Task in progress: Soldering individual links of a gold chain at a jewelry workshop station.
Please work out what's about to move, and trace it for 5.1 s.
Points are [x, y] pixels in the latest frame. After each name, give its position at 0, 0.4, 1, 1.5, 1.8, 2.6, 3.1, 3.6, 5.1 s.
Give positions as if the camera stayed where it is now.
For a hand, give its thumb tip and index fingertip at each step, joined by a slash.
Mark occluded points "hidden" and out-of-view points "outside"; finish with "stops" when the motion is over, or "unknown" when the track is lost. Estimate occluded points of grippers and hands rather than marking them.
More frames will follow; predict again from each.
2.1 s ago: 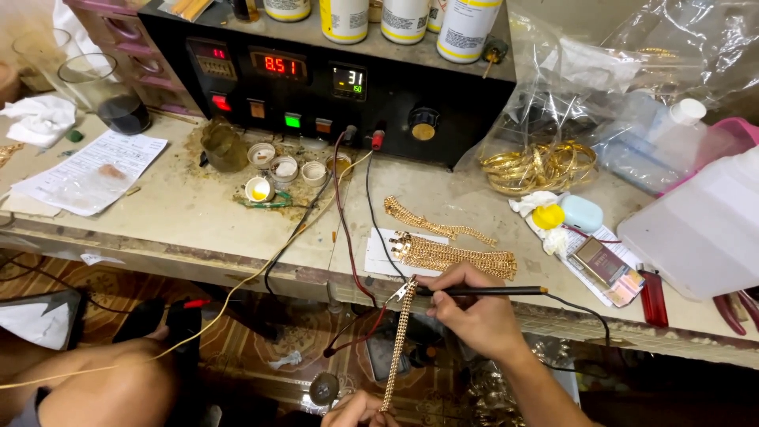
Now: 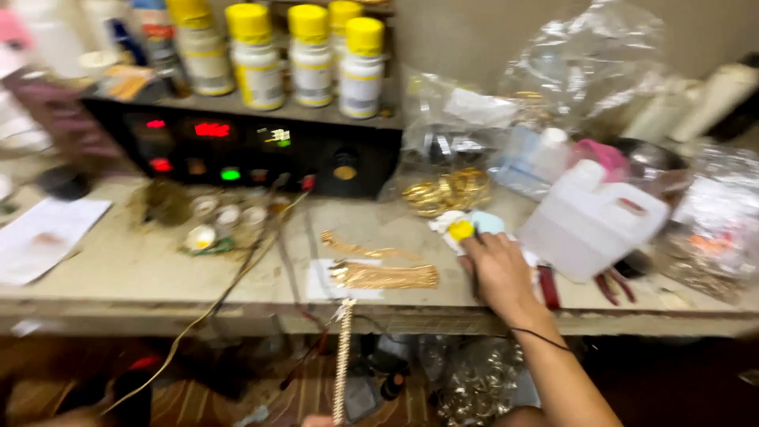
black pen-shaped probe with wire: [476, 270] [430, 328] [362, 381] [380, 342] [377, 405] [502, 271] [370, 316] [386, 298] [474, 283]
gold link bracelet: hidden hidden hidden [353, 373] [347, 358] [345, 364] [305, 353] [293, 316] hidden
small white tissue wad: hidden [398, 294] [338, 336] [346, 305] [341, 370] [484, 247] [466, 244] stops
right hand: [461, 259]/[467, 250] [405, 320]/[401, 297] [341, 358]/[335, 353] [353, 330]/[348, 328] [350, 385]/[346, 393] [491, 261]/[484, 246] [354, 319]/[328, 308] [358, 292]/[346, 280] [454, 267]/[444, 261]

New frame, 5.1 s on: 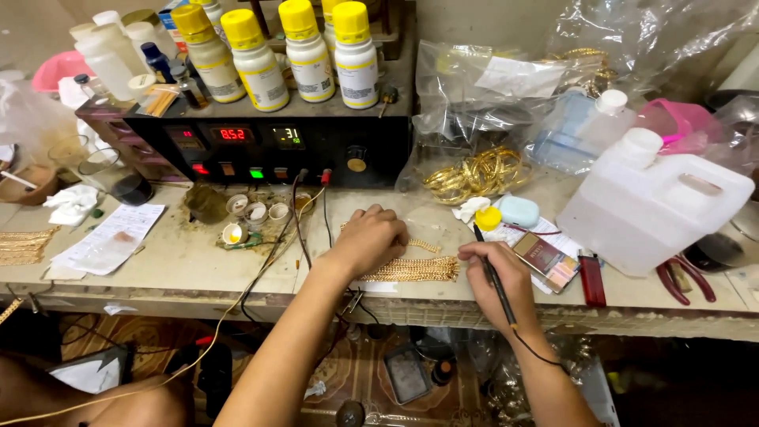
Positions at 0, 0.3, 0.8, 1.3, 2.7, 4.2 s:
black pen-shaped probe with wire: [495, 276] [462, 254] [440, 250] [419, 222] [379, 291] [294, 195]
gold link bracelet: [420, 244] [420, 244] [406, 240] [377, 226] [397, 342] [413, 331]
left hand: [402, 249]/[402, 247] [391, 240]/[392, 242] [391, 201]/[393, 200] [374, 194]/[387, 197] [384, 404]/[388, 373] [80, 355]/[87, 354]
right hand: [472, 259]/[461, 252] [439, 247]/[438, 242] [455, 249]/[436, 248] [397, 208]/[383, 197] [346, 287]/[338, 283] [261, 207]/[264, 200]

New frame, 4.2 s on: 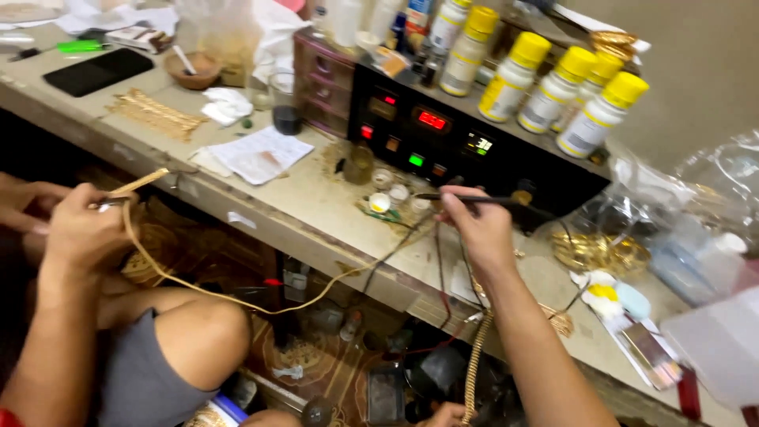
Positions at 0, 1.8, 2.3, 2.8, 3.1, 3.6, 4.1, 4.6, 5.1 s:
black pen-shaped probe with wire: [480, 200] [530, 335] [533, 336] [564, 409] outside outside stops
gold link bracelet: [476, 362] [445, 357] [456, 361] [469, 365] [479, 368] [489, 373] [496, 374] [499, 374] [503, 374]
left hand: [193, 248]/[197, 249] [176, 239]/[143, 210] unknown
right hand: [447, 197]/[442, 191] [514, 328]/[515, 315] [524, 332]/[516, 320] [564, 401]/[534, 364] outside outside outside outside outside

